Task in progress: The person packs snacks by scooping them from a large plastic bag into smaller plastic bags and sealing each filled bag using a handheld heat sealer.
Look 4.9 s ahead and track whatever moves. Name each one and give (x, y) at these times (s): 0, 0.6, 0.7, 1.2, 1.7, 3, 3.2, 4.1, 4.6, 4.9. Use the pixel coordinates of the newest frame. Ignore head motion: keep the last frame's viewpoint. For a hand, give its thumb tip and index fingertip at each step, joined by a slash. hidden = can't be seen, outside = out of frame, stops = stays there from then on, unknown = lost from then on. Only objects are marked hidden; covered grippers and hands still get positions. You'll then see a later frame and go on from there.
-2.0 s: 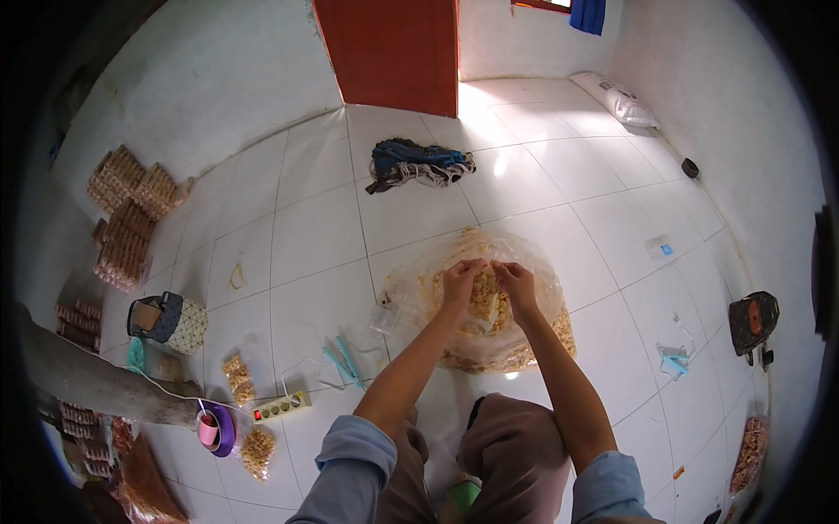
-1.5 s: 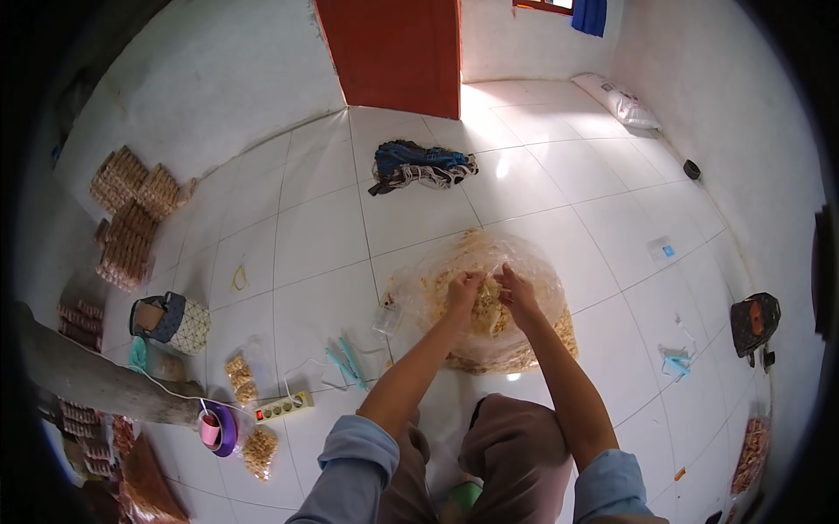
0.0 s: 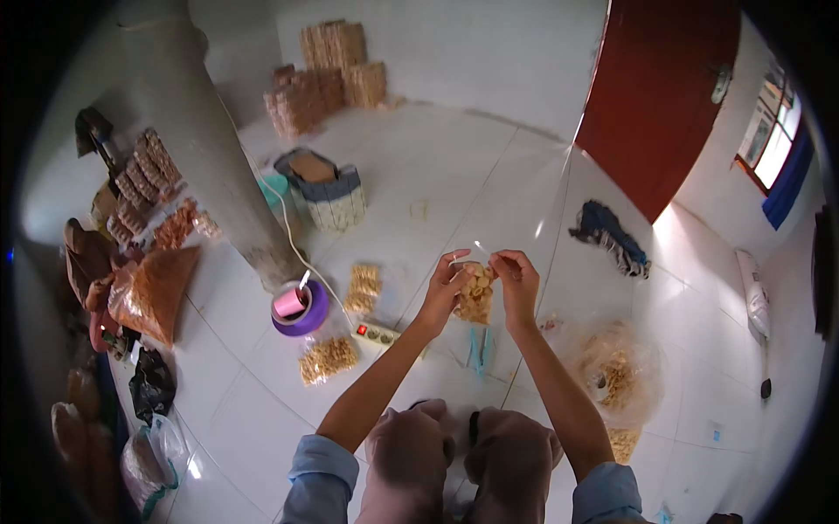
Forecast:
small clear snack bag: (475, 291) (450, 325) (451, 329) (458, 339) (460, 342) stops
light blue handheld heat sealer: (480, 348) (483, 342) (484, 340) (502, 337) (492, 342) (484, 340) (484, 338) (492, 335) (487, 334) (485, 325)
left hand: (472, 267)/(469, 255) (449, 321)/(442, 310) (450, 327)/(444, 316) (457, 337)/(452, 326) (463, 342)/(458, 330) stops
right hand: (497, 252)/(496, 253) (482, 340)/(500, 340) (475, 346)/(496, 339) (499, 346)/(500, 340) (497, 353)/(498, 342) (492, 352)/(493, 343) (492, 353)/(493, 343) (492, 350)/(502, 338) (487, 350)/(499, 335) (490, 330)/(498, 322)

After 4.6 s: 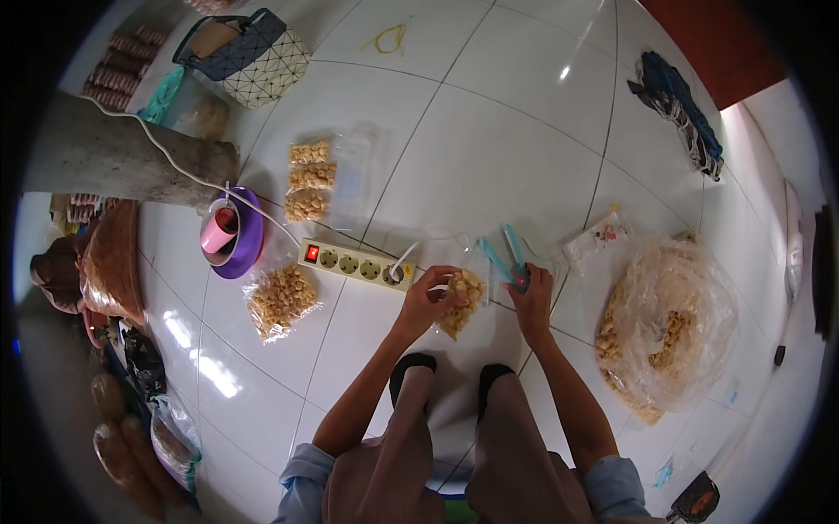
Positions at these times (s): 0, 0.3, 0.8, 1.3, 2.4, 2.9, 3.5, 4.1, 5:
small clear snack bag: (461, 300) (467, 300) (470, 303) (458, 306) (466, 304) (466, 306) (466, 305) (464, 300) (287, 287)
light blue handheld heat sealer: (509, 263) (507, 266) (507, 266) (508, 265) (507, 291) (504, 294) (507, 288) (515, 265) (518, 267)
left hand: (463, 294)/(457, 270) (468, 297)/(463, 276) (475, 308)/(469, 282) (461, 302)/(455, 280) (473, 301)/(469, 279) (474, 304)/(471, 281) (471, 302)/(466, 281) (467, 292)/(461, 275) (270, 307)/(248, 296)
right hand: (508, 287)/(527, 264) (515, 271)/(529, 255) (494, 256)/(497, 246) (506, 288)/(530, 267) (518, 311)/(519, 293) (515, 308)/(514, 300) (516, 308)/(518, 291) (513, 287)/(535, 267) (272, 296)/(274, 279)

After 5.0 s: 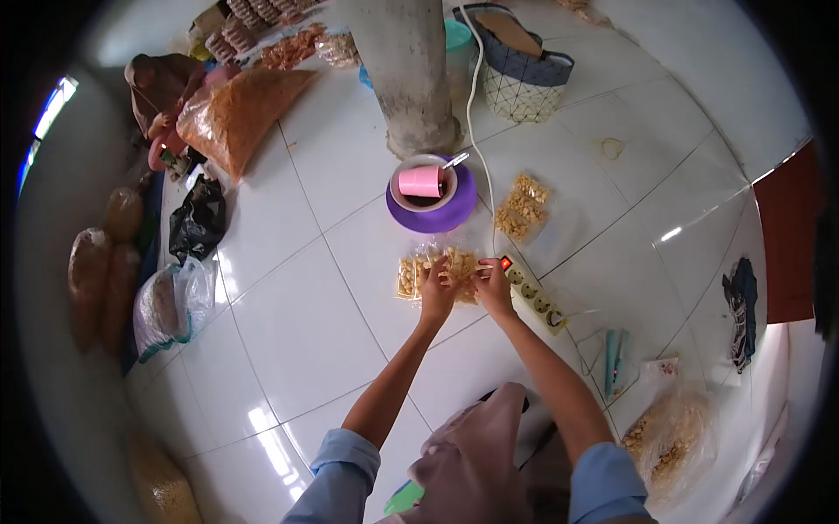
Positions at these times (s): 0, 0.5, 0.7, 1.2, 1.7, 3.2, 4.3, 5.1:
small clear snack bag: hidden hidden hidden hidden (642, 379) (694, 388) (707, 478) (705, 479)
left hand: (461, 280)/(442, 257) (471, 281)/(460, 275) (541, 295)/(537, 285) (696, 392)/(698, 384) (631, 376)/(632, 370) (692, 373)/(688, 374) (714, 470)/(716, 459) (703, 483)/(710, 471)
right hand: (469, 273)/(479, 261) (488, 291)/(491, 280) (573, 321)/(572, 313) (714, 422)/(712, 413) (642, 383)/(658, 376) (664, 394)/(674, 383) (717, 479)/(725, 478) (706, 486)/(713, 472)

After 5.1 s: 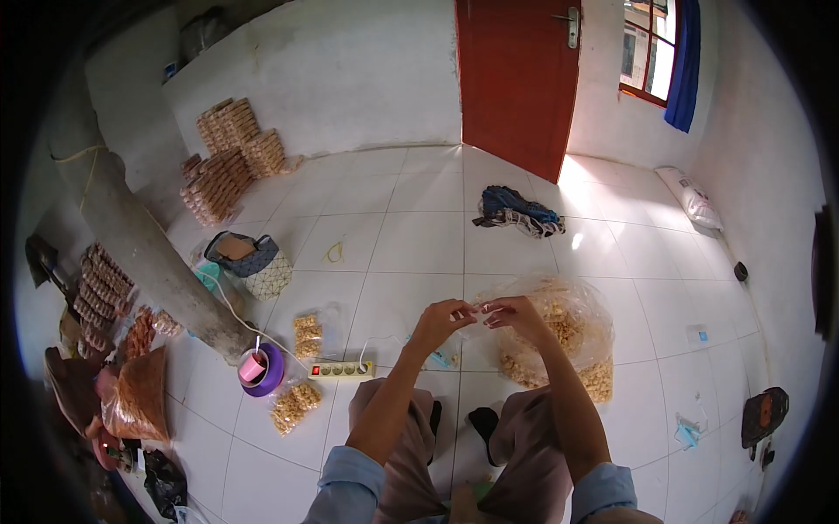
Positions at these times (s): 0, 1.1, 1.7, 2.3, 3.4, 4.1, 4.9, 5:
small clear snack bag: (478, 317) (549, 324) (530, 336) (514, 331) (548, 303) (550, 309) (534, 324) (533, 322)
metal scoop: (545, 339) (545, 339) (545, 339) (557, 327) (582, 299) (568, 296) (565, 331) (560, 342)
left hand: (474, 321)/(471, 311) (555, 336)/(565, 298) (532, 343)/(532, 336) (520, 336)/(517, 328) (554, 311)/(551, 296) (552, 316)/(552, 297) (539, 328)/(538, 316) (538, 327)/(536, 315)
right hand: (495, 315)/(482, 307) (553, 324)/(548, 317) (561, 336)/(561, 328) (569, 331)/(567, 315) (593, 312)/(589, 286) (583, 303)/(573, 282) (567, 329)/(563, 326) (564, 339)/(559, 336)

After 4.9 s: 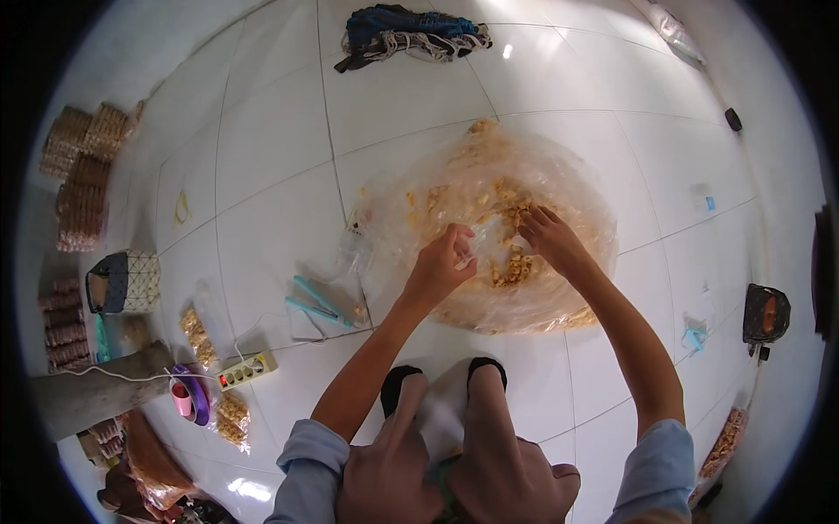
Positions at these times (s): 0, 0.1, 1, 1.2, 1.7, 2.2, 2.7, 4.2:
small clear snack bag: (464, 255) (462, 255) (469, 225) (474, 228) (478, 239) (475, 229) (453, 231) (468, 218)
metal scoop: (527, 237) (520, 250) (556, 195) (536, 205) (531, 210) (542, 183) (526, 236) (527, 203)
left hand: (475, 262)/(469, 238) (473, 262)/(465, 238) (490, 241)/(474, 204) (494, 242)/(475, 203) (491, 261)/(484, 214) (488, 247)/(475, 200) (474, 234)/(464, 219) (484, 228)/(468, 198)
right hand: (532, 237)/(524, 231) (527, 247)/(518, 243) (588, 228)/(572, 168) (580, 226)/(556, 168) (568, 217)/(544, 178) (573, 206)/(559, 164) (548, 241)/(536, 218) (557, 231)/(544, 175)

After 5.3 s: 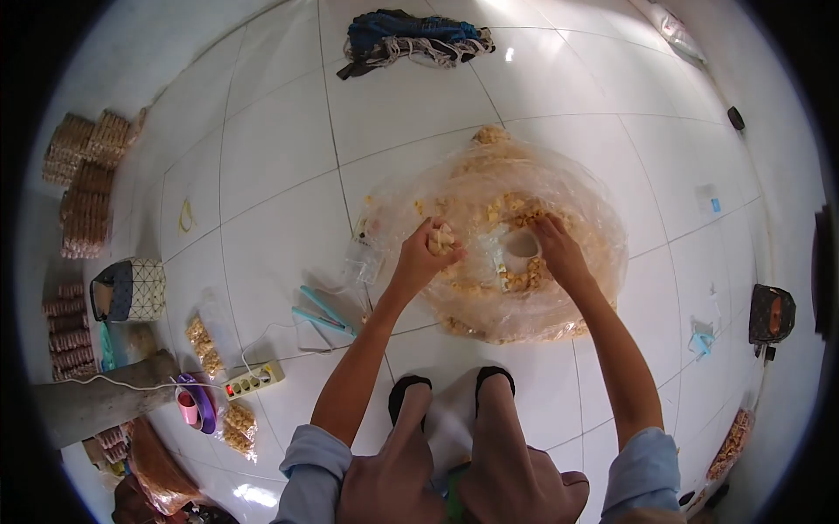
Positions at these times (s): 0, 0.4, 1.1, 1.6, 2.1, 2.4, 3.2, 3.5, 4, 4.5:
small clear snack bag: (443, 240) (447, 259) (468, 239) (466, 238) (459, 235) (454, 242) (166, 449) (242, 427) (550, 335) (556, 314)
metal scoop: (523, 244) (491, 289) (549, 204) (534, 214) (535, 249) (506, 270) outside hidden hidden hidden
left hand: (465, 251)/(450, 235) (465, 267)/(451, 242) (489, 252)/(471, 217) (486, 254)/(468, 217) (481, 251)/(463, 219) (482, 275)/(468, 230) (172, 470)/(132, 392) (205, 416)/(219, 367) (568, 295)/(565, 288) (561, 268)/(558, 276)
right hand: (542, 250)/(534, 227) (504, 303)/(486, 276) (583, 235)/(574, 172) (574, 241)/(558, 181) (552, 271)/(556, 232) (518, 273)/(532, 235) (100, 420)/(105, 393) (181, 403)/(181, 360) (580, 288)/(567, 290) (578, 279)/(574, 289)

